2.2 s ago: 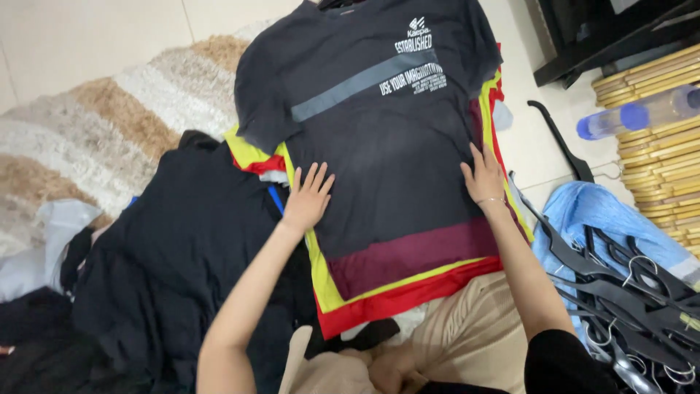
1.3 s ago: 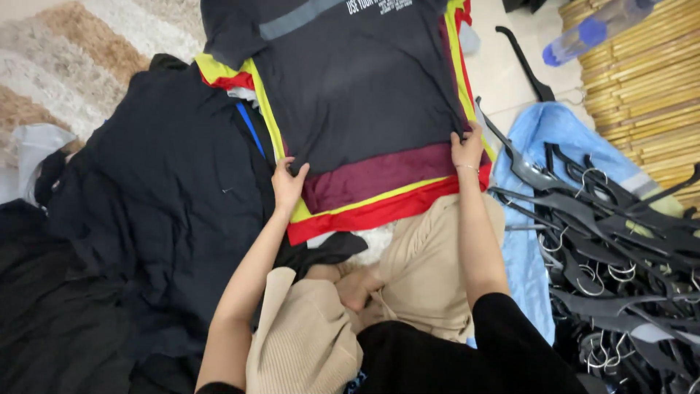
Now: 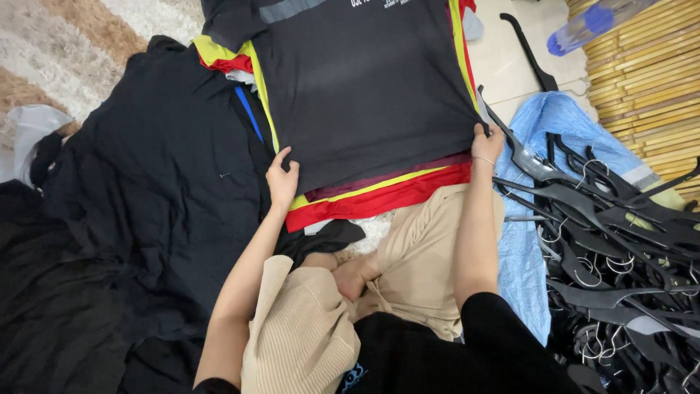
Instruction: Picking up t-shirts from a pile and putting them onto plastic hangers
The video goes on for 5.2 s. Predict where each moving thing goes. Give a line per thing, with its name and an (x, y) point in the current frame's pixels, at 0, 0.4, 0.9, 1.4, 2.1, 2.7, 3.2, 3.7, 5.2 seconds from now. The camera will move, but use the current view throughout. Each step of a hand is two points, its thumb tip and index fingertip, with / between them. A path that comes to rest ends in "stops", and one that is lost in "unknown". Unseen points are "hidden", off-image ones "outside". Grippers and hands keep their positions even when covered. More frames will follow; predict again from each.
plain navy-black t-shirt: (162, 166) (162, 166) (162, 166) (162, 166) (162, 166) (162, 166) (162, 166) (162, 166) (189, 179)
left hand: (293, 165)/(290, 147) (301, 170)/(293, 146) (336, 166)/(332, 144) (335, 167)/(332, 145) (331, 168)/(331, 147) (334, 172)/(333, 155) (224, 182)/(219, 171) (155, 239)/(116, 249) (112, 242)/(99, 256)
right hand: (479, 125)/(482, 126) (457, 127)/(468, 109) (420, 129)/(427, 103) (418, 130)/(426, 104) (415, 125)/(426, 101) (408, 128)/(415, 110) (303, 168)/(298, 150) (248, 229)/(235, 213) (263, 197)/(256, 186)

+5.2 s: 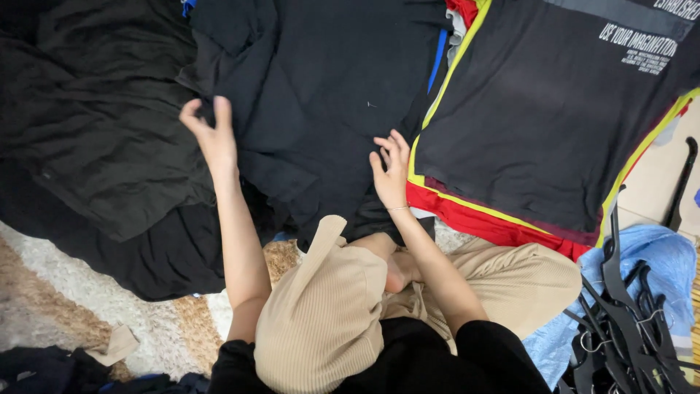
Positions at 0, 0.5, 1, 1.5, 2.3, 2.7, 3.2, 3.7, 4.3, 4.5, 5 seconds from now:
plain navy-black t-shirt: (323, 85) (324, 83) (323, 83) (323, 82) (330, 84) (328, 77) (335, 83) (339, 94) (334, 95) (335, 96) (340, 102)
left hand: (222, 94)/(200, 97) (254, 112)/(219, 110) (243, 105)/(247, 106) (257, 97)/(271, 105) (255, 113)/(265, 116) (223, 106)/(218, 95) (222, 134)/(237, 118) (243, 123)/(241, 119) (265, 126)/(228, 122) (269, 127)/(236, 117) (255, 121)/(265, 124)
right hand: (372, 153)/(376, 140) (386, 152)/(398, 139) (382, 152)/(399, 138) (368, 160)/(371, 158) (411, 137)/(402, 142) (433, 141)/(445, 122) (447, 150)/(442, 141) (454, 148)/(450, 141) (417, 116)/(430, 101) (420, 110)/(436, 97) (424, 115)/(425, 117)

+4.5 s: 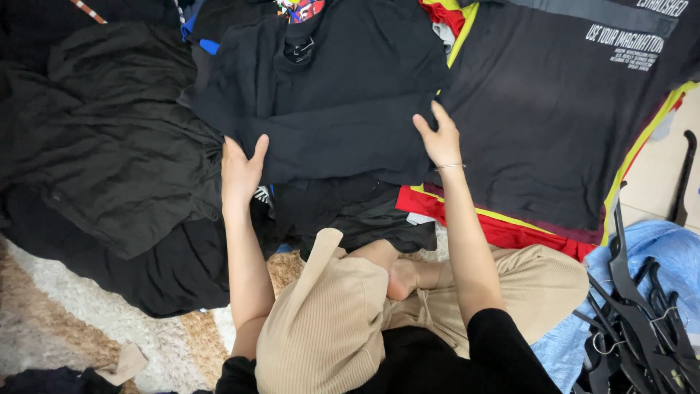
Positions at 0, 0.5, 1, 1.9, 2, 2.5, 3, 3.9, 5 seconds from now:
plain navy-black t-shirt: (330, 104) (335, 110) (339, 119) (361, 128) (373, 125) (479, 140) (519, 164) (510, 154) (499, 151)
left hand: (266, 137)/(234, 129) (252, 132)/(263, 134) (249, 129)/(252, 130) (266, 121)/(244, 112) (281, 119)/(257, 109) (411, 98)/(375, 68) (465, 120)/(445, 79) (451, 104)/(439, 86) (420, 126)/(410, 115)
right hand: (414, 115)/(430, 101) (418, 119)/(419, 121) (422, 126)/(415, 127) (458, 133)/(450, 122) (475, 137)/(467, 124) (593, 181)/(592, 159) (632, 208)/(646, 201) (625, 210)/(654, 201) (585, 204)/(591, 214)

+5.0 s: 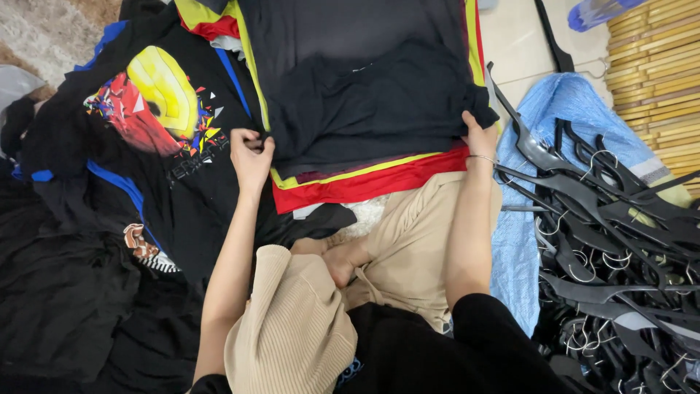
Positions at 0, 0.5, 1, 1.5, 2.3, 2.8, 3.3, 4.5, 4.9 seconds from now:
plain navy-black t-shirt: (374, 107) (377, 107) (370, 124) (370, 123) (391, 119) stops
left hand: (271, 141)/(253, 139) (297, 125)/(287, 122) (256, 126)/(250, 127) (300, 126)/(287, 106) (334, 141)/(318, 106) (336, 140)/(321, 108) (368, 141)/(358, 107) (575, 303)/(618, 299) (549, 305)/(581, 297)
right hand: (462, 107)/(479, 110) (463, 105)/(480, 109) (480, 115)/(500, 122) (445, 116)/(455, 97) (402, 124)/(416, 97) (409, 123)/(421, 98) (476, 155)/(489, 141) (626, 356)/(644, 361) (599, 325)/(627, 325)

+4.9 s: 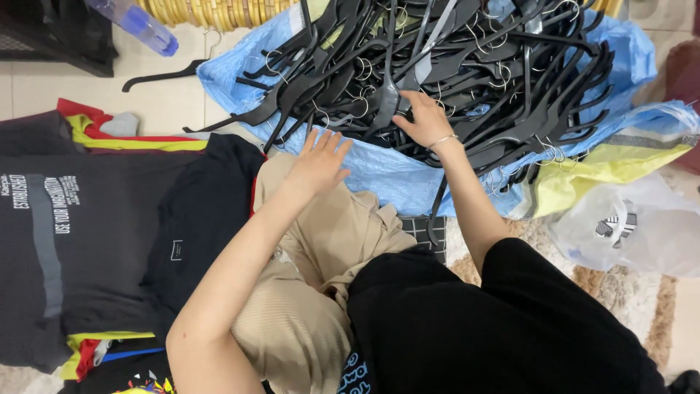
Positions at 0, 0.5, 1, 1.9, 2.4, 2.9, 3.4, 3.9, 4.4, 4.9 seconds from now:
black plastic hanger: (385, 104) (383, 97) (412, 91) (403, 110) (359, 140) (325, 131) (294, 176) (243, 231) (208, 270) (168, 228)
left hand: (348, 173)/(348, 141) (347, 173)/(348, 145) (345, 174)/(346, 145) (342, 163)/(348, 127) (320, 153)/(345, 130) (307, 159)/(307, 137) (281, 205)/(277, 184) (243, 251)/(230, 242) (210, 296)/(203, 294) (177, 312)/(181, 312)
right hand: (395, 119)/(401, 92) (378, 115)/(391, 75) (430, 80)/(440, 71) (429, 83)/(429, 82) (373, 119)/(371, 112) (372, 131)/(351, 145) (341, 177)/(332, 167) (284, 207)/(267, 196) (221, 253)/(207, 240) (190, 213)/(171, 203)

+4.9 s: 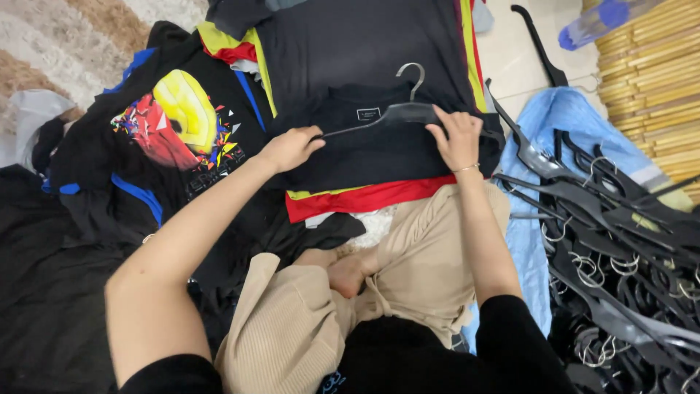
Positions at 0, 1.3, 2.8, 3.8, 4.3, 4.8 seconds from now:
black plastic hanger: (410, 113) (417, 86) (394, 99) (362, 110) (368, 115) (380, 107)
left hand: (322, 141)/(318, 141) (320, 99)/(305, 103) (336, 114)/(333, 119) (335, 111)/(334, 118) (356, 131)/(353, 135) (328, 113)/(317, 102)
right hand: (426, 126)/(432, 106) (429, 103)/(441, 94) (409, 111)/(419, 101) (383, 121)/(381, 104) (380, 126)/(380, 115) (392, 116)/(395, 106)

